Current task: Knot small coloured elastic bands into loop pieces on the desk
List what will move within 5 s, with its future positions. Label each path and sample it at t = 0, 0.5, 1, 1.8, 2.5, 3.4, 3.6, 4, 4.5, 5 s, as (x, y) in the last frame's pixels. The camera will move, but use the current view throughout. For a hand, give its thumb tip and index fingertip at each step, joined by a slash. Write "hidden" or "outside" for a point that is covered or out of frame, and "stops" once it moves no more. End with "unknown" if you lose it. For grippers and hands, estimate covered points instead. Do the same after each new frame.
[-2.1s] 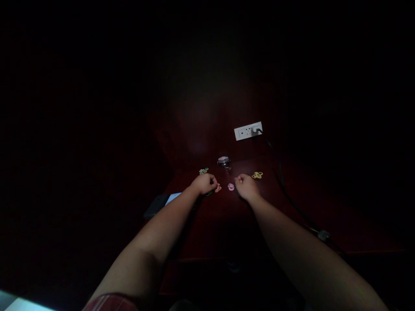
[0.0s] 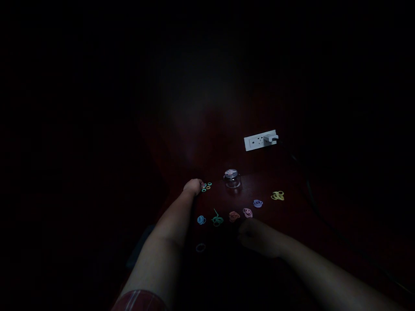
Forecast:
purple elastic band: (204, 184) (203, 178) (238, 240) (250, 256) (254, 247) (249, 237) (247, 240) (247, 241) (247, 240) (245, 237)
left hand: (204, 187)/(204, 187) (203, 180)/(202, 181) (238, 244)/(240, 241) (250, 262)/(250, 259) (255, 251)/(255, 251) (251, 248)/(247, 242) (250, 247)/(247, 244) (248, 246)/(245, 241) (248, 248)/(246, 242) (242, 238)/(243, 239)
right hand: (242, 240)/(251, 246) (240, 238)/(250, 244) (238, 253)/(238, 243) (249, 260)/(252, 257) (255, 247)/(256, 243) (249, 239)/(254, 239) (249, 242)/(254, 241) (248, 246)/(251, 242) (247, 241)/(252, 241) (247, 241)/(252, 241)

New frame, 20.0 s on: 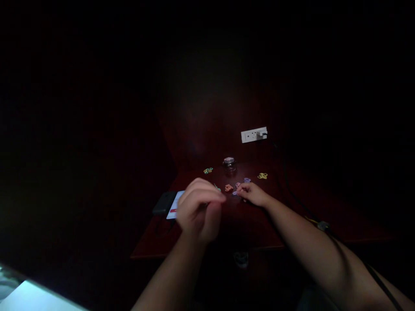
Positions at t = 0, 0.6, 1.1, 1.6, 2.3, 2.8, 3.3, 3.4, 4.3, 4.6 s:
left hand: (221, 195)/(225, 196) (233, 197)/(233, 196) (232, 197)/(232, 197) (234, 199)/(234, 196) (233, 197)/(232, 197) stops

